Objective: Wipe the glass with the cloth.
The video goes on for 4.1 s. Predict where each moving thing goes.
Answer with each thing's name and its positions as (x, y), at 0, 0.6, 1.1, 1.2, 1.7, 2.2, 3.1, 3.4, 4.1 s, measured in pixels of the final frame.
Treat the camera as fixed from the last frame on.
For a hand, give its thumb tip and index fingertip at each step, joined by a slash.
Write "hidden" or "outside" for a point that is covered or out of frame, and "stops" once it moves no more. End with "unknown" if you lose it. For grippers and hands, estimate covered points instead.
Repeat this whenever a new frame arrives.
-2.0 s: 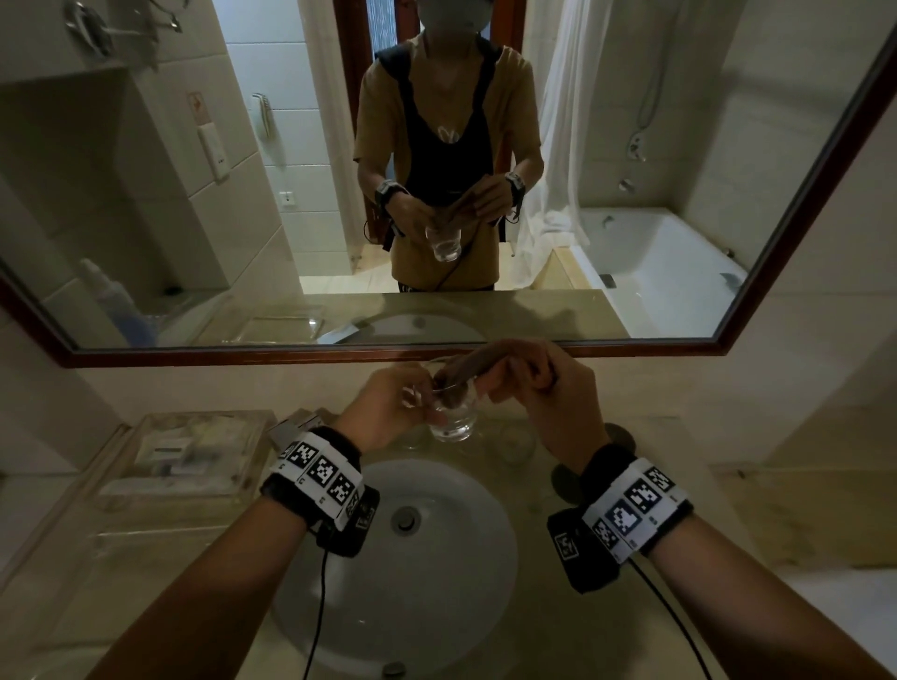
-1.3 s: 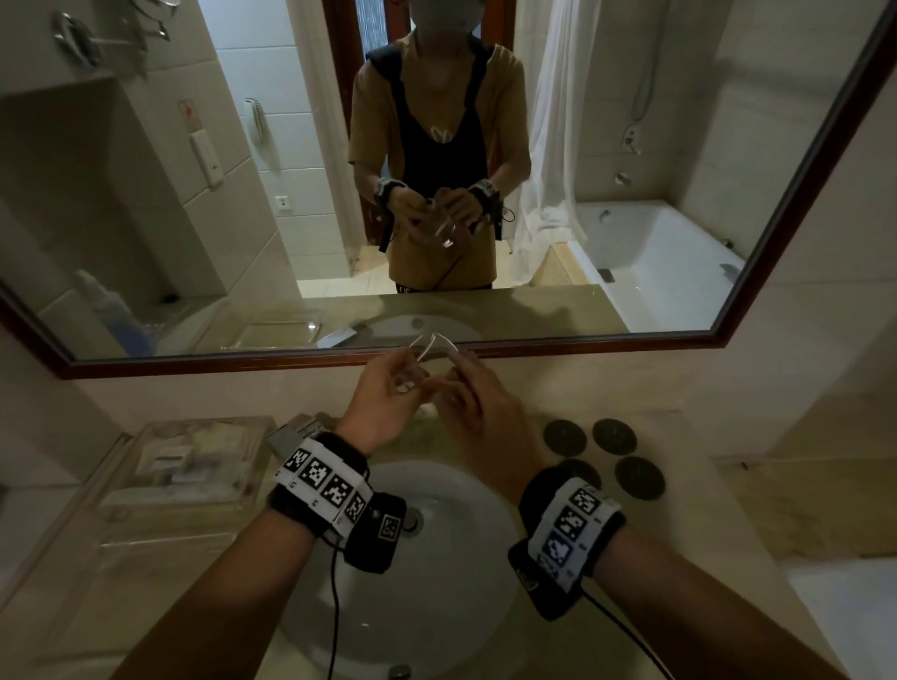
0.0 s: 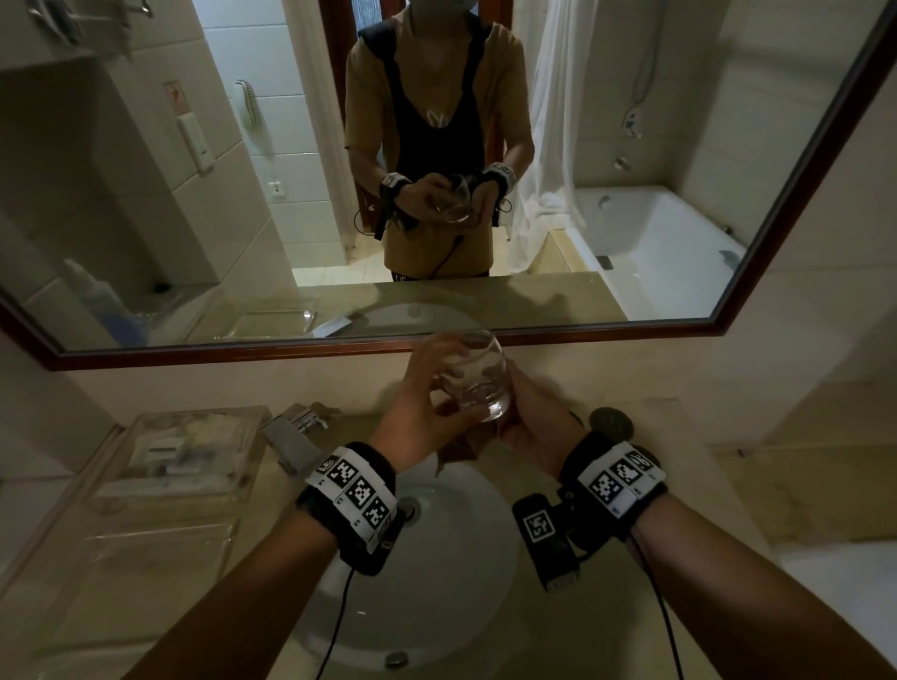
reddish-brown cloth: (469, 437) (491, 434) (630, 416) (649, 418) (692, 412) (672, 413) (617, 405) (604, 405) (563, 415)
clear drinking glass: (474, 376) (467, 368) (549, 428) (563, 435) (577, 461) (569, 469) stops
left hand: (489, 410)/(472, 356) (485, 401)/(466, 356) (540, 456)/(541, 408) (560, 457)/(559, 408) (594, 463)/(591, 424) (581, 468)/(587, 435) (529, 457)/(521, 405) (525, 456)/(518, 405) (533, 432)/(533, 380)
right hand: (502, 358)/(468, 373) (501, 374)/(490, 379) (626, 424)/(633, 405) (643, 427)/(652, 407) (686, 416)/(689, 407) (664, 422)/(667, 410) (611, 416)/(613, 405) (594, 416)/(596, 400) (531, 403)/(548, 395)

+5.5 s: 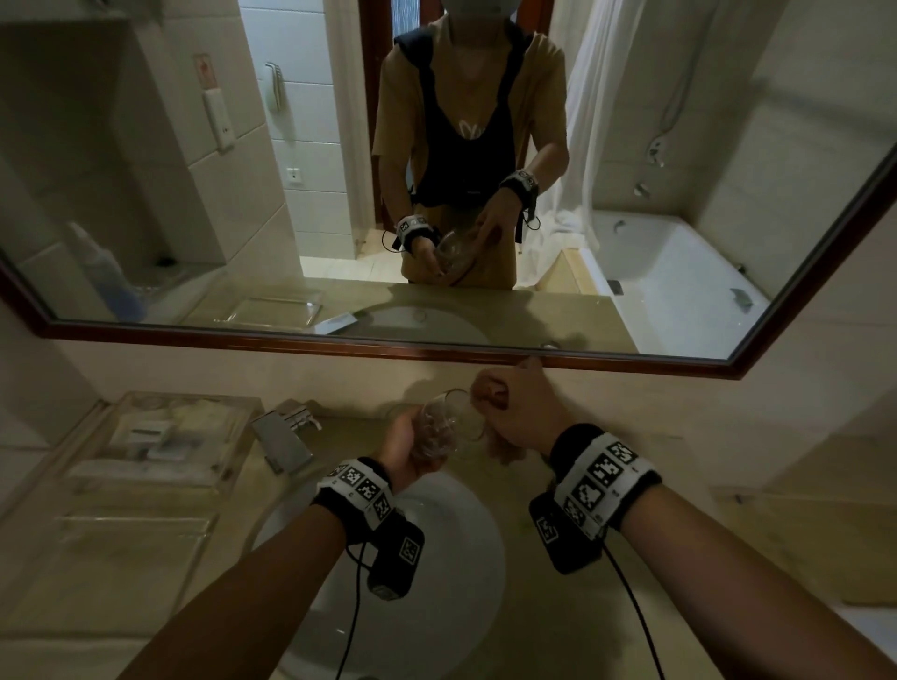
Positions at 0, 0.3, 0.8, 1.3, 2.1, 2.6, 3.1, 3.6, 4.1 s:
reddish-brown cloth: (499, 414) (497, 410) (474, 418) (472, 414) (479, 410) (486, 413) (486, 411) (500, 404) (514, 384)
clear drinking glass: (448, 423) (443, 421) (445, 416) (451, 411) (462, 406) (467, 409) (473, 408) (467, 403) (460, 389)
left hand: (425, 409)/(450, 423) (419, 405)/(445, 417) (417, 391)/(435, 408) (425, 382)/(446, 400) (434, 378)/(455, 400) (433, 387)/(451, 407) (439, 375)/(449, 406) (426, 372)/(441, 400) (422, 361)/(440, 385)
right hand: (471, 398)/(474, 389) (494, 361)/(498, 338) (461, 423)/(469, 374) (478, 408)/(482, 341) (463, 412)/(491, 340) (475, 416)/(487, 359) (463, 436)/(479, 364) (486, 424)/(512, 389) (513, 402)/(525, 375)

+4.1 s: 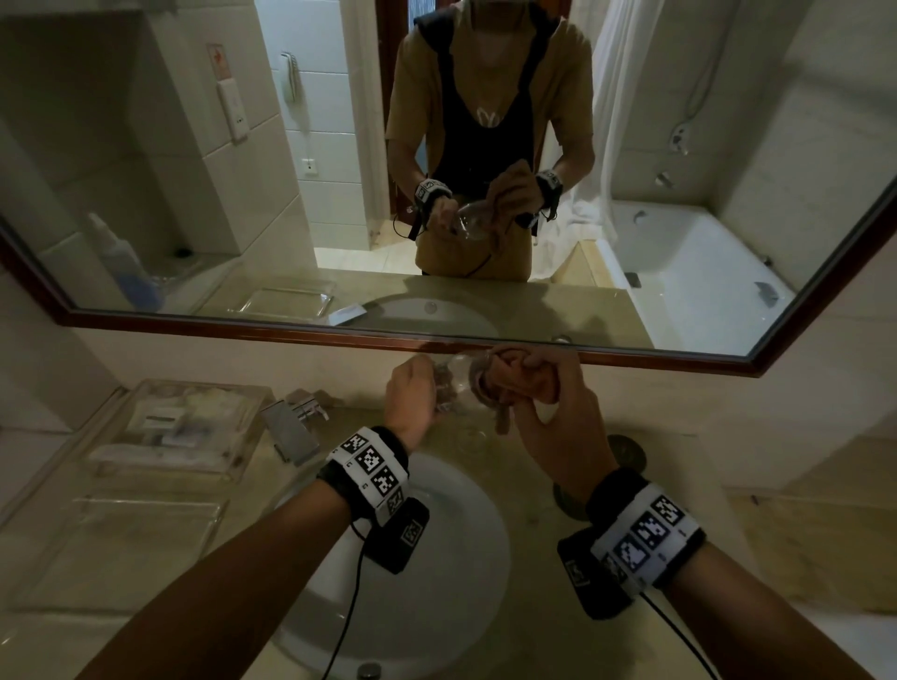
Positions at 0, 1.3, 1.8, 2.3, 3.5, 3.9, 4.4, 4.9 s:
reddish-brown cloth: (516, 379) (493, 399) (493, 387) (497, 389) (505, 387) (493, 390) (497, 394) (500, 394)
clear drinking glass: (462, 383) (480, 371) (488, 364) (486, 366) (495, 364) (486, 373) (489, 371) (491, 381)
left hand: (425, 353)/(443, 378) (438, 335)/(453, 365) (448, 334)/(460, 358) (453, 336)/(467, 355) (475, 349)/(478, 356) (453, 330)/(470, 362) (455, 325)/(468, 357) (460, 346)/(476, 367)
right hand: (516, 398)/(526, 370) (482, 397)/(523, 320) (496, 373)/(507, 359) (491, 383)/(488, 378) (495, 376)/(505, 325) (482, 394)/(498, 338) (481, 410)/(500, 334) (483, 399)/(519, 327)

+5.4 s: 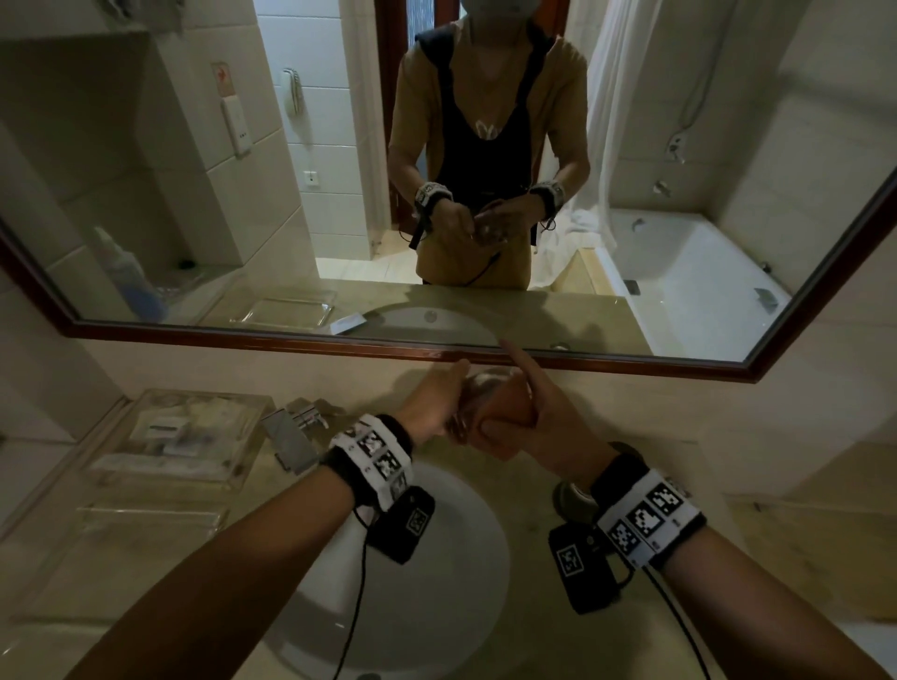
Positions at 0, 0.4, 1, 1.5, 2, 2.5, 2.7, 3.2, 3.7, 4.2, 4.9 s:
reddish-brown cloth: (500, 407) (514, 403) (502, 404) (510, 402) (510, 404) (529, 411) (528, 406) (509, 414) (508, 413) (528, 377) (516, 432)
clear drinking glass: (484, 395) (494, 394) (488, 393) (485, 389) (474, 385) (485, 394) (479, 381) (489, 371) (491, 365) (506, 379) (523, 376)
left hand: (467, 354)/(490, 390) (491, 389)/(495, 380) (454, 365)/(469, 404) (483, 373)/(484, 372) (497, 382)/(482, 361) (511, 426)/(496, 373) (503, 400)/(487, 358) (523, 388)/(502, 353) (523, 391)/(495, 337) (538, 413)/(517, 352) (554, 397)/(547, 324)
right hand: (487, 427)/(506, 342) (514, 366)/(500, 368) (489, 390)/(493, 357) (510, 365)/(496, 369) (507, 372)/(490, 368) (532, 366)/(518, 384) (567, 353)/(536, 375) (518, 348)/(504, 325) (522, 347)/(508, 328) (526, 319)/(505, 312) (543, 352)/(515, 363)

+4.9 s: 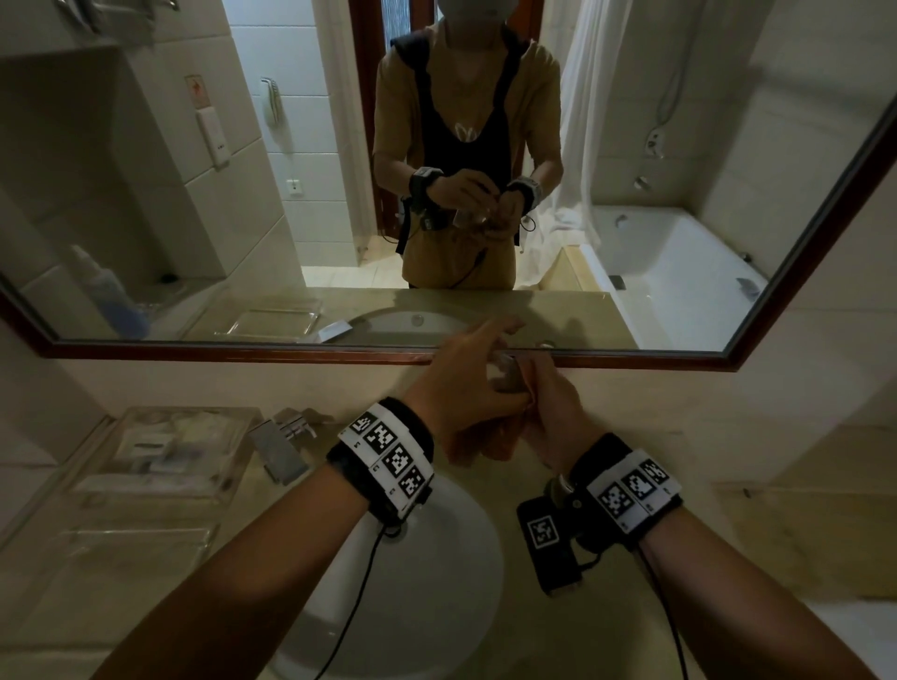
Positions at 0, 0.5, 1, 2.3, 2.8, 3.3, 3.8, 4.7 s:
reddish-brown cloth: (498, 432) (513, 442) (577, 485) (772, 473) (764, 480) (755, 477) (732, 467) (552, 430)
clear drinking glass: (502, 376) (521, 392) (584, 412) (680, 460) (668, 486) (665, 492) (664, 485) hidden
left hand: (533, 395)/(523, 323) (539, 412)/(521, 365) (580, 450)/(591, 362) (665, 479)/(667, 429) (658, 498)/(672, 464) (648, 500)/(664, 474) (660, 499)/(655, 458) (475, 457)/(463, 433)
right hand: (521, 351)/(494, 363) (542, 364)/(514, 380) (586, 386)/(556, 402) (765, 456)/(780, 433) (756, 464)/(768, 445) (745, 460)/(758, 442) (720, 451)/(736, 430) (552, 420)/(558, 417)

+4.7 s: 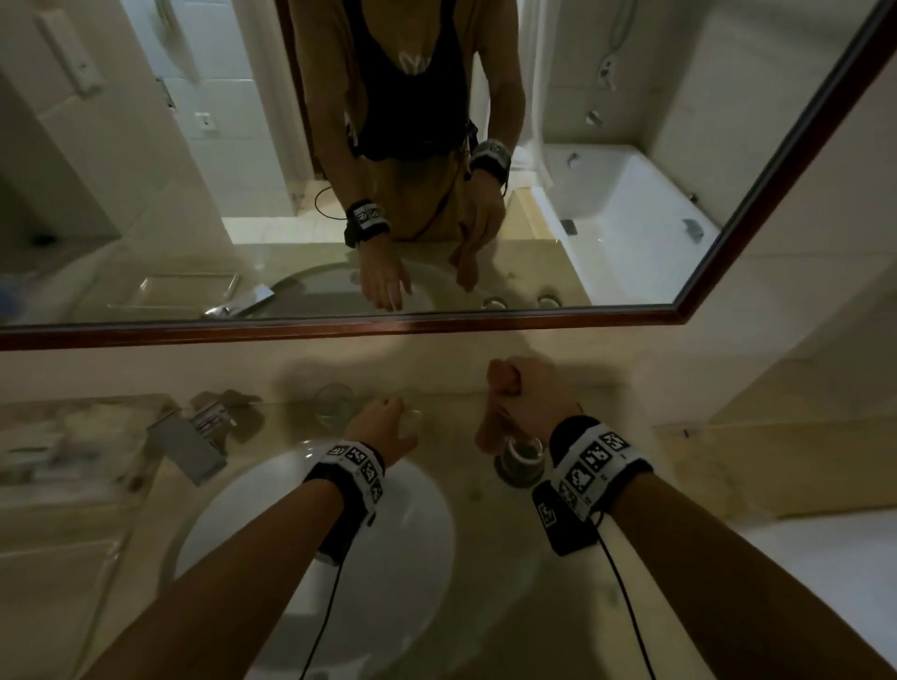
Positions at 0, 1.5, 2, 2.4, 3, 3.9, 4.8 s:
reddish-brown cloth: (495, 407) (435, 412) (384, 431) (394, 422) (363, 404) (320, 441) (344, 401)
clear drinking glass: (405, 423) (415, 413) (351, 411) (308, 414) (316, 399) (341, 384) (361, 365)
left hand: (417, 434)/(403, 409) (427, 442)/(414, 370) (305, 392)/(357, 403) (269, 370)/(268, 395) (266, 364)/(278, 396) (287, 348)/(308, 374) (304, 342)/(340, 357)
right hand: (495, 395)/(500, 391) (422, 397)/(430, 394) (375, 407)/(385, 411) (369, 406)/(385, 402) (354, 380)/(352, 398) (315, 438)/(300, 411) (335, 403)/(366, 350)

